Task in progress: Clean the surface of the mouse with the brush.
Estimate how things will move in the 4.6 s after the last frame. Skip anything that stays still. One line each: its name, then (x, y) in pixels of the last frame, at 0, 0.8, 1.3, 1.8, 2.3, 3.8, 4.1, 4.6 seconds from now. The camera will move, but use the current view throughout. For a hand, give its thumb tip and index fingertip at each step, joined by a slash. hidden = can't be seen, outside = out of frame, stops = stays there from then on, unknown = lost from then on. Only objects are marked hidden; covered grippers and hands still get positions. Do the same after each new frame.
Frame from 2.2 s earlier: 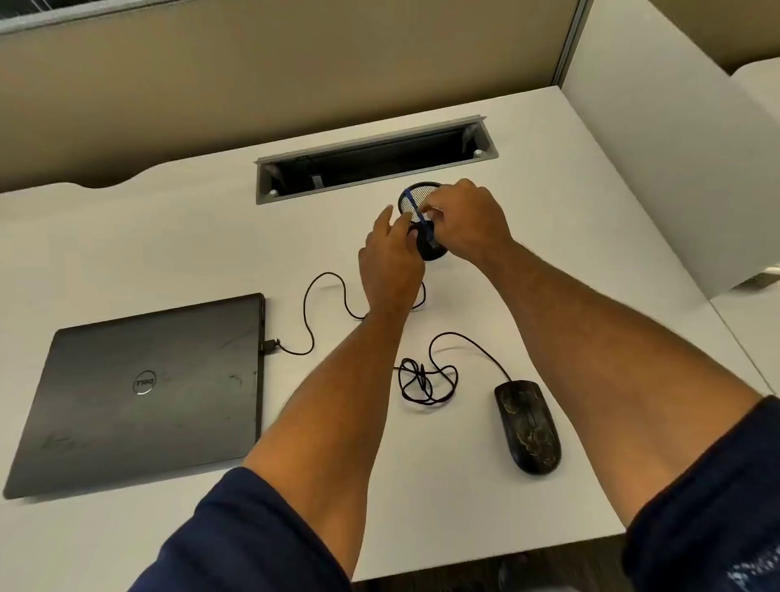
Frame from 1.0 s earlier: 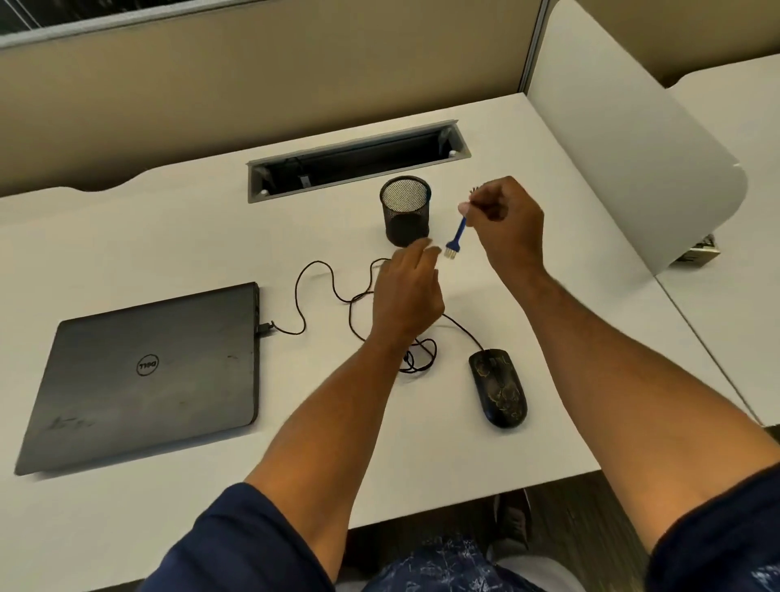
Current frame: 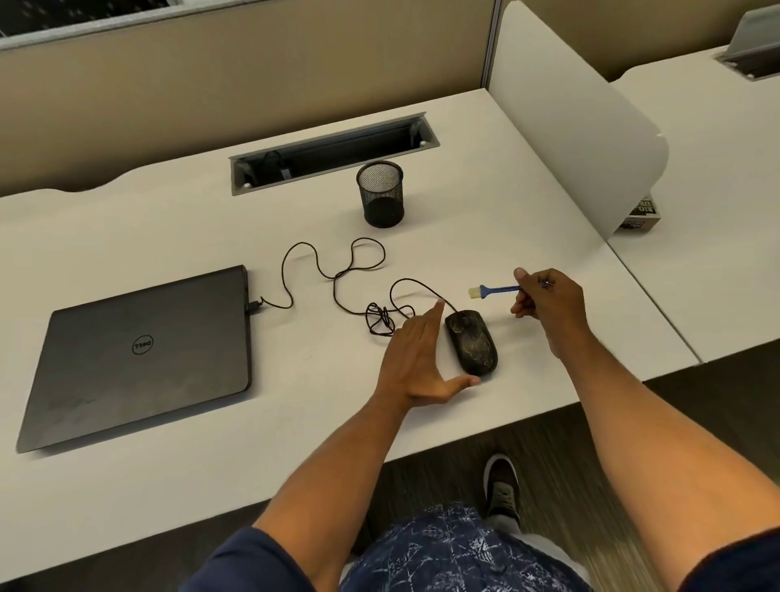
small blue brush: (503, 289) (504, 310) (496, 312) (499, 304) (493, 304) (497, 309) (496, 306) (506, 304)
right hand: (518, 270)/(524, 286) (516, 305)/(514, 315) (505, 304)/(510, 314) (507, 295)/(512, 306) (502, 293)/(510, 303) (503, 297)/(514, 307) (502, 293)/(512, 304) (513, 291)/(522, 304)

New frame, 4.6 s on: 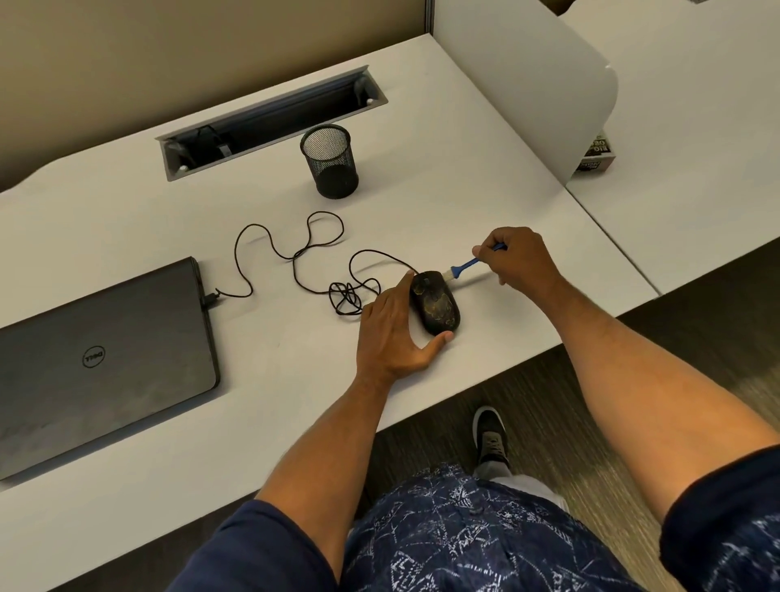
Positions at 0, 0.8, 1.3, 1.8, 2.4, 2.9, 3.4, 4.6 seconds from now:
small blue brush: (470, 262) (461, 266) (469, 272) (471, 263) (479, 273) (477, 271) (468, 277) (474, 287)
right hand: (476, 249)/(486, 260) (467, 251)/(476, 261) (470, 260)/(481, 267) (477, 249)/(489, 261) (483, 259)/(493, 268) (481, 257)/(490, 267) (471, 262)/(482, 272) (476, 271)/(486, 278)

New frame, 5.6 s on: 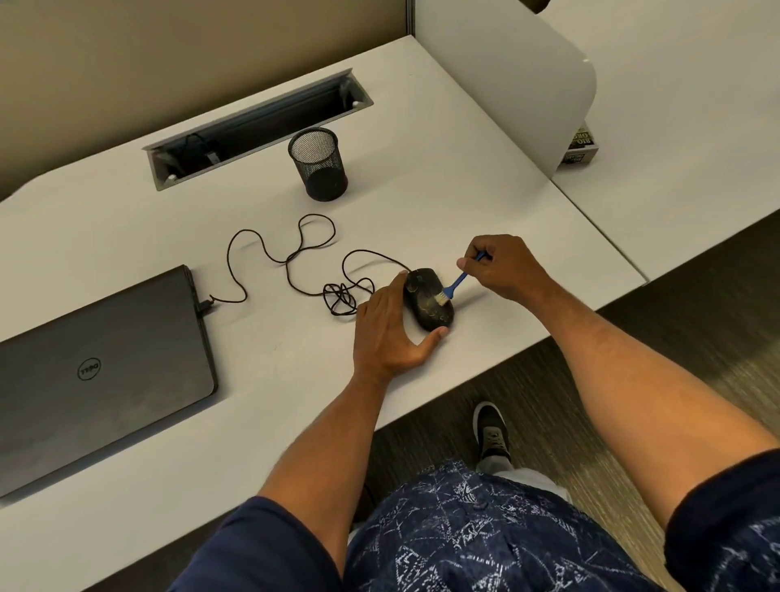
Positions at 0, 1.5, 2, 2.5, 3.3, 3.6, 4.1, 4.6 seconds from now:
small blue brush: (461, 278) (473, 283) (470, 276) (466, 279) (466, 282) (465, 278) (461, 287) (465, 302)
right hand: (462, 262)/(470, 269) (470, 266)/(480, 271) (468, 262)/(478, 269) (467, 264)/(477, 272) (464, 269)/(474, 275) (465, 266)/(475, 272) (456, 275)/(467, 280) (457, 287)/(468, 290)

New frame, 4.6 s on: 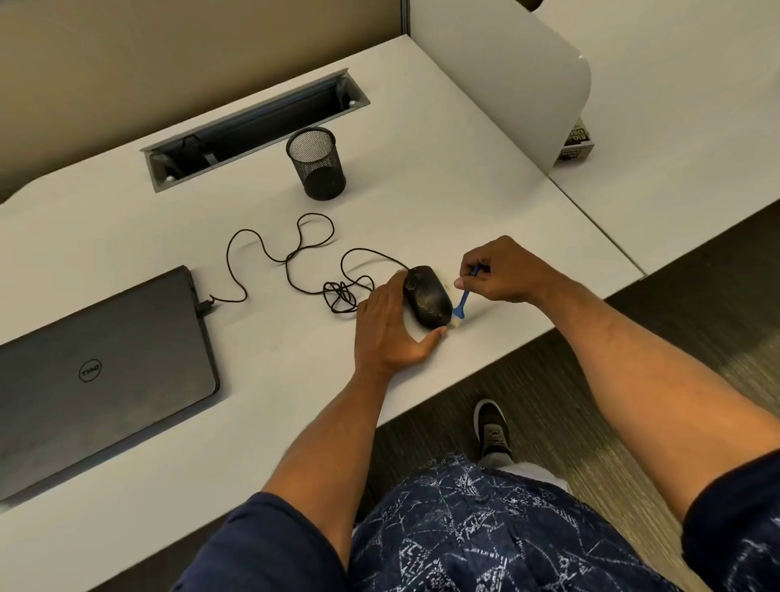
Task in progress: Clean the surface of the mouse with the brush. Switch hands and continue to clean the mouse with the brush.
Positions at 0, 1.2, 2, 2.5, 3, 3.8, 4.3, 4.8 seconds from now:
small blue brush: (464, 298) (465, 257) (402, 251) (387, 273) (392, 275) (385, 279) (395, 284) (397, 285)
left hand: (446, 326)/(404, 272) (446, 325)/(401, 268) (404, 250)/(410, 259) (384, 272)/(388, 288) (390, 271)/(389, 294) (383, 275)/(380, 299) (393, 280)/(392, 298) (395, 280)/(391, 297)
right hand: (456, 283)/(467, 286) (470, 241)/(479, 251) (433, 270)/(430, 264) (438, 284)/(431, 270) stops

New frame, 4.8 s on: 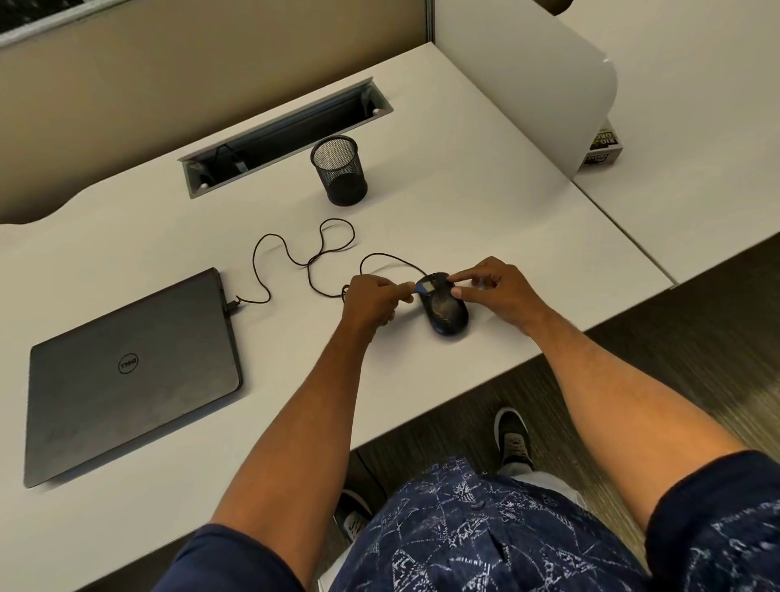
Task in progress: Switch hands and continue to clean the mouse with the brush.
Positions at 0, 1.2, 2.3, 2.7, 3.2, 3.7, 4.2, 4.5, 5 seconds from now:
small blue brush: (414, 289) (397, 290) (405, 293) (411, 289) (412, 294) (425, 287) (402, 294) (430, 290) (418, 284)
left hand: (412, 285)/(408, 301) (398, 290)/(387, 305) (403, 291)/(396, 304) (412, 284)/(406, 300) (410, 290)/(404, 304) (422, 283)/(415, 298) (402, 293)/(389, 300) (426, 286)/(415, 300) (412, 281)/(405, 294)

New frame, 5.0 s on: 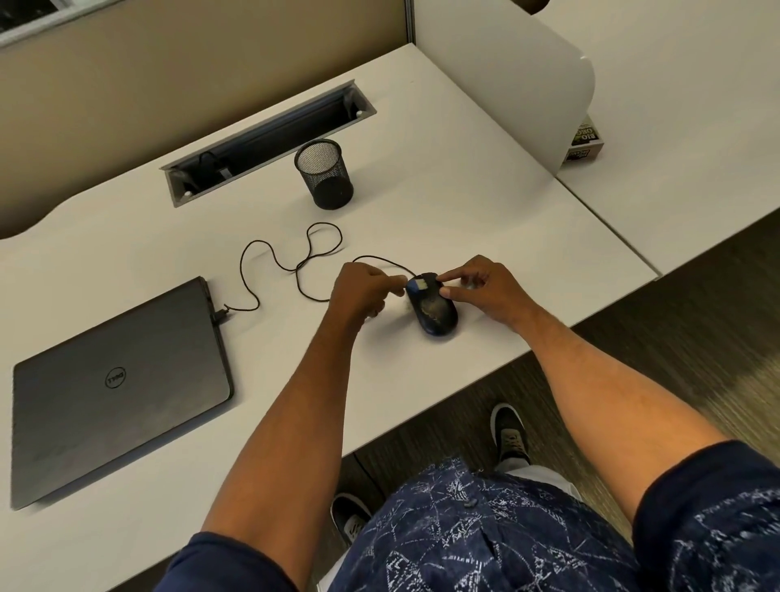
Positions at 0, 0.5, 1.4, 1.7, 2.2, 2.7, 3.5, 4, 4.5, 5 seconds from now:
small blue brush: (407, 286) (406, 268) (407, 271) (414, 296) (415, 299) (413, 303) (397, 291) (388, 293) (389, 317) (395, 321)
left hand: (401, 282)/(395, 296) (402, 263)/(399, 276) (405, 268)/(397, 281) (411, 294)/(402, 306) (413, 296)/(405, 308) (410, 299)/(403, 311) (394, 286)/(389, 301) (387, 290)/(380, 303) (389, 310)/(380, 321) (397, 317)/(385, 325)

